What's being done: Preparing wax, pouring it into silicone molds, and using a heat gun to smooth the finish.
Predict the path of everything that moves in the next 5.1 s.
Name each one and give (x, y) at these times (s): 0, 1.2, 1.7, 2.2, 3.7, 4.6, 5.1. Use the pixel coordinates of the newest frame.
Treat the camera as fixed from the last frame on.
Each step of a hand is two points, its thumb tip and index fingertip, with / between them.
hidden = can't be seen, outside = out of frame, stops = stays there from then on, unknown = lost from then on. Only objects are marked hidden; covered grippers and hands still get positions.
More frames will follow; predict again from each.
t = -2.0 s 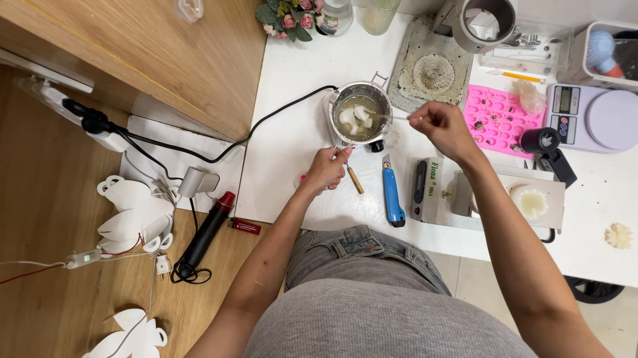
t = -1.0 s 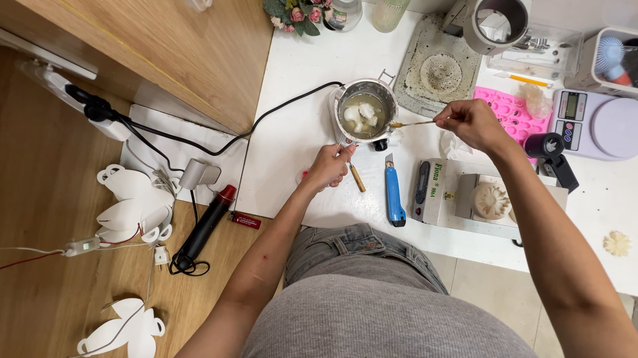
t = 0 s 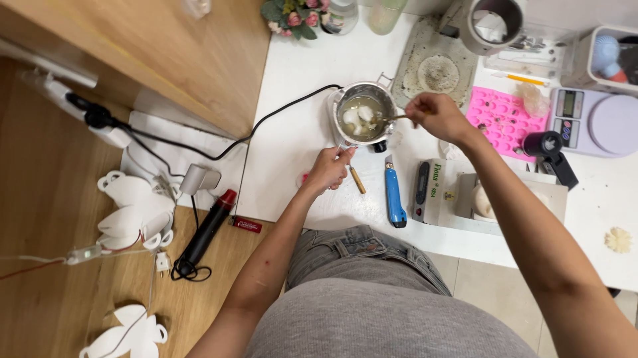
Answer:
gold stirring spoon: (396, 117) (403, 86) stops
right hand: (409, 108)/(408, 110) (391, 113)/(388, 112) (403, 98)/(403, 100) (386, 112)/(389, 113) (399, 107)/(402, 108) (398, 112)/(402, 113) (397, 95)/(393, 99)

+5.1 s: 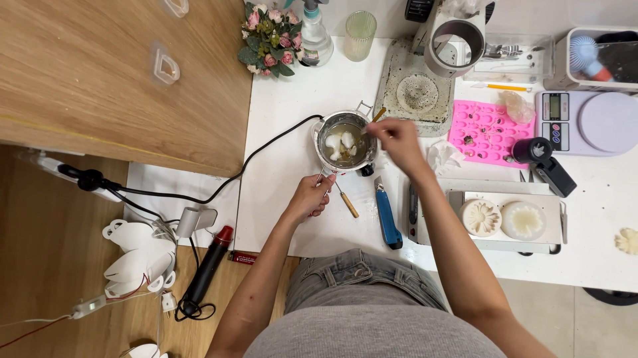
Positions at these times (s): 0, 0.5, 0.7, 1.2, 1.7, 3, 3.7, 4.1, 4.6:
gold stirring spoon: (371, 123) (371, 123) (371, 123) (371, 123) (371, 123) (343, 124) (360, 128) (363, 136) (373, 138)
left hand: (334, 175)/(327, 192) (336, 177)/(330, 188) (339, 180)/(323, 173) (326, 186)/(316, 147) (325, 174)/(298, 156) (360, 180)/(360, 186) (361, 178)/(362, 183) stops
right hand: (373, 127)/(371, 130) (352, 141)/(346, 138) (351, 139)/(352, 137) (332, 168)/(324, 152) (374, 111)/(394, 98) (379, 121)/(373, 115) (399, 122)/(391, 120) (398, 129)/(399, 135) (401, 124)/(395, 130)

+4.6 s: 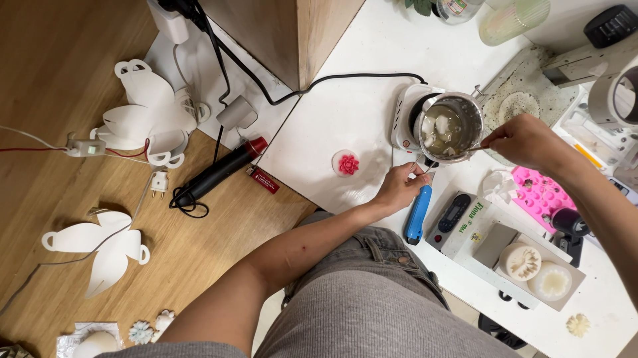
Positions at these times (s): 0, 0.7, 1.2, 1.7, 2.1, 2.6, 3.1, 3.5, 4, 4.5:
steel wax melting pot: (449, 127) (452, 129) (452, 132) (455, 133) (462, 133) (463, 135) (461, 128) (460, 114) (467, 119) (465, 126)
gold stirring spoon: (477, 148) (477, 147) (472, 158) (493, 133) (488, 149) (482, 159) (502, 132) (537, 115) (626, 116) (585, 120)
left hand: (429, 177)/(424, 181) (431, 178)/(425, 183) (431, 179)/(426, 185) (431, 181)/(426, 187) (434, 182)/(430, 186) (436, 182)/(430, 187) (426, 173)/(419, 178) (407, 148)/(393, 138) (395, 141)/(389, 119) (388, 142)/(395, 120)
right hand: (499, 147)/(485, 148) (504, 143)/(502, 155) (490, 154)/(479, 155) (505, 138)/(498, 138) (511, 148)/(503, 158) (491, 158)/(484, 157) (501, 140)/(494, 136) (477, 130)/(477, 128) (485, 125)/(481, 121) (490, 125)/(485, 119)

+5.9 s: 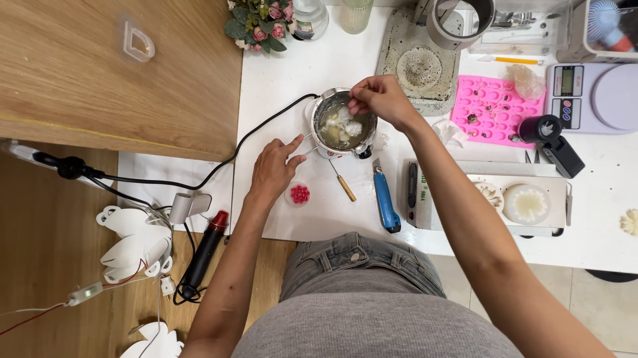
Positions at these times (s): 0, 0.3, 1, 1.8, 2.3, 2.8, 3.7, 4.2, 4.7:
gold stirring spoon: (352, 107) (354, 111) (348, 115) (343, 114) (338, 113) (355, 100) (348, 127) (371, 110) (372, 125)
right hand: (358, 87)/(352, 93) (359, 99)/(358, 107) (358, 96)/(355, 105) (351, 86)/(349, 100) (350, 83)/(345, 95) (358, 90)/(359, 94) (355, 128)/(352, 125) (386, 104)/(383, 104) (387, 115)/(385, 121)

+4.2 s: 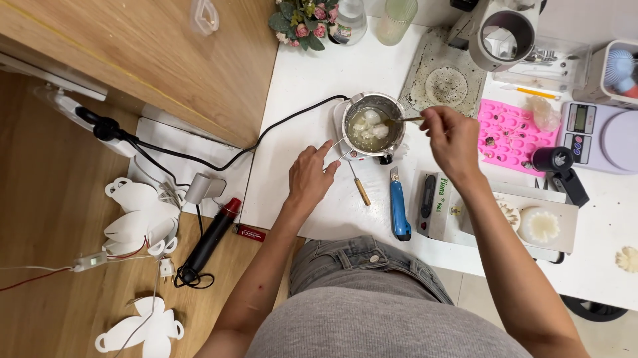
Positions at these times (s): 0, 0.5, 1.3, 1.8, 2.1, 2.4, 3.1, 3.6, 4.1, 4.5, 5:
gold stirring spoon: (408, 119) (406, 133) (415, 150) (417, 167) (417, 165) (415, 159) (410, 134) (396, 119) (386, 138) (393, 118) (383, 115)
right hand: (424, 114)/(419, 115) (423, 124)/(419, 131) (449, 153)/(439, 154) (450, 171)/(442, 171) (451, 169)/(443, 168) (447, 167)/(440, 162) (426, 141)/(421, 137) (412, 112)/(409, 116) (405, 133)/(399, 135) (405, 118)/(399, 114) (400, 109)/(394, 111)

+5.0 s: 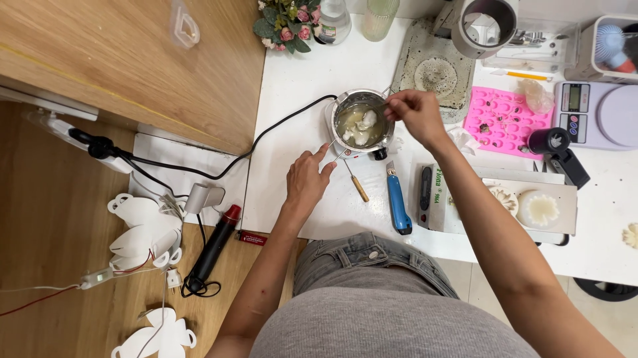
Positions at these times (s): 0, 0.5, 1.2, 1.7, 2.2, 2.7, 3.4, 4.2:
gold stirring spoon: (378, 106) (371, 113) (380, 101) (376, 101) (363, 92) (357, 115) (375, 92) (381, 126)
right hand: (395, 99)/(389, 102) (379, 97)/(376, 102) (394, 99)/(393, 98) (391, 91)/(392, 97) (374, 79)/(372, 79) (365, 106)/(359, 106) (390, 97)/(383, 91) (395, 124)/(395, 129)

